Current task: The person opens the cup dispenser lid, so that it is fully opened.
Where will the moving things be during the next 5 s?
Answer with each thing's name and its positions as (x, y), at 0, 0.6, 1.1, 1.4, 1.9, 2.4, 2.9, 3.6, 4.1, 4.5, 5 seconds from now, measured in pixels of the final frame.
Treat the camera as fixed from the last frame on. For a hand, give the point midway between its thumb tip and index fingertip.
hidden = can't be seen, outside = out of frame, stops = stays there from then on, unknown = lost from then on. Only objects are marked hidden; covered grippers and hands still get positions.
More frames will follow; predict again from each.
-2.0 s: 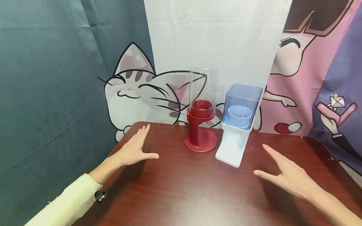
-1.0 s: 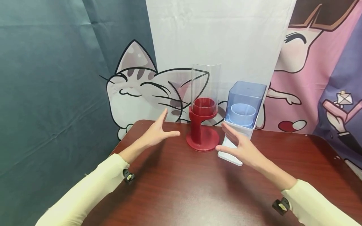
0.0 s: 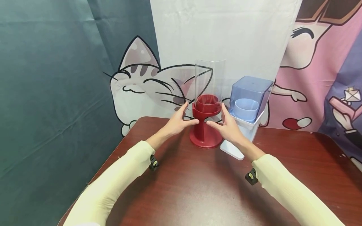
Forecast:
red cup dispenser stand: (206, 121) (206, 120) (204, 124) (203, 123) (208, 134) (211, 148) (214, 154) (215, 161) (217, 164) stops
clear cylindrical dispenser lid: (209, 83) (209, 84) (206, 85) (204, 82) (213, 89) (219, 100) (223, 105) (228, 111) stops
left hand: (192, 110) (196, 109) (193, 109) (192, 109) (196, 117) (200, 129) (202, 136) (203, 143) (205, 147) (206, 148) (202, 146)
right hand: (215, 112) (214, 109) (213, 109) (212, 109) (219, 118) (225, 132) (227, 138) (231, 147) (234, 151) stops

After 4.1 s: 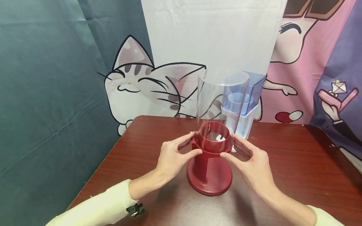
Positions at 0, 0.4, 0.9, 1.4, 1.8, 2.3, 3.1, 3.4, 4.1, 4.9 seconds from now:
left hand: (198, 142) (199, 143) (195, 141) (195, 138) (198, 135) (205, 134) (210, 138) stops
right hand: (226, 145) (227, 145) (228, 145) (226, 138) (225, 130) (223, 114) (223, 96) (223, 90) (224, 80) (225, 79)

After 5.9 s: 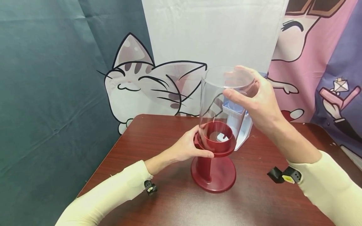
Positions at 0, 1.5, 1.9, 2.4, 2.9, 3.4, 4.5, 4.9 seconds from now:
red cup dispenser stand: (214, 158) (214, 158) (214, 159) (214, 158) (214, 158) (214, 159) (213, 157) (207, 153)
clear cylindrical dispenser lid: (223, 106) (224, 106) (226, 105) (227, 104) (231, 102) (241, 99) (265, 101) (272, 103)
left hand: (212, 140) (212, 140) (212, 141) (213, 141) (213, 141) (213, 140) (211, 138) (204, 135)
right hand: (230, 78) (231, 78) (234, 75) (234, 72) (240, 69) (254, 60) (289, 63) (291, 67)

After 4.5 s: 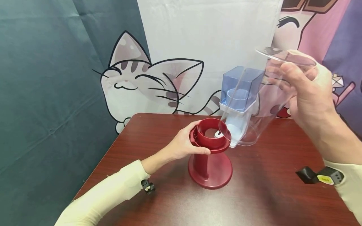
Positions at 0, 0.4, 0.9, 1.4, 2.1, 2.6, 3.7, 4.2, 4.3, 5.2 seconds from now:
red cup dispenser stand: (210, 154) (204, 150) (192, 140) (177, 127) (165, 116) (162, 114) (160, 112) stops
clear cylindrical dispenser lid: (261, 98) (267, 100) (253, 111) (233, 118) (209, 120) (202, 120) (195, 116) (193, 115) (193, 115) (190, 112)
left hand: (208, 136) (201, 133) (188, 124) (171, 110) (160, 102) (158, 102) (157, 101) (157, 101) (157, 101) (154, 103)
right hand: (284, 59) (286, 64) (264, 80) (240, 90) (213, 99) (204, 102) (198, 101) (199, 100) stops

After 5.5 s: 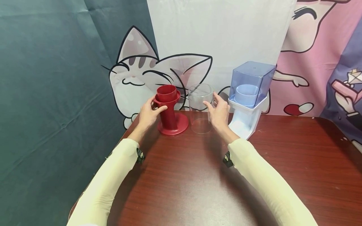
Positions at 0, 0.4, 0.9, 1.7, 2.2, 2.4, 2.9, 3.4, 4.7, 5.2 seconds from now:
red cup dispenser stand: (169, 111) (176, 114) stops
white cup dispenser with blue square lid: (248, 101) (248, 101) (248, 101) (248, 101) (248, 101) (248, 101) (248, 101) (249, 102) (247, 104) (243, 106)
left hand: (161, 100) (160, 100) (156, 93) (180, 86) (207, 91) (215, 94) (228, 96) (239, 98) (241, 99) (234, 101)
right hand: (209, 96) (212, 92) (220, 93) (243, 99) (262, 101) (265, 101) (262, 103) (255, 103) (256, 105) (252, 107)

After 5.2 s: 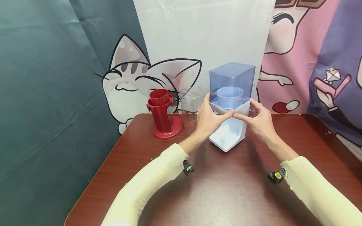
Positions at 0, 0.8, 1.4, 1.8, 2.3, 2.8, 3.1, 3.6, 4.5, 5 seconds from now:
white cup dispenser with blue square lid: (230, 105) (217, 122) (213, 132) (211, 136) stops
left hand: (222, 101) (205, 118) (197, 130) (194, 132) (194, 133) (194, 133) (196, 134) (199, 135) (200, 139) (200, 139)
right hand: (239, 106) (229, 122) (227, 136) (227, 143) (230, 148) (229, 142) (228, 135) (222, 126) (220, 109) (221, 105)

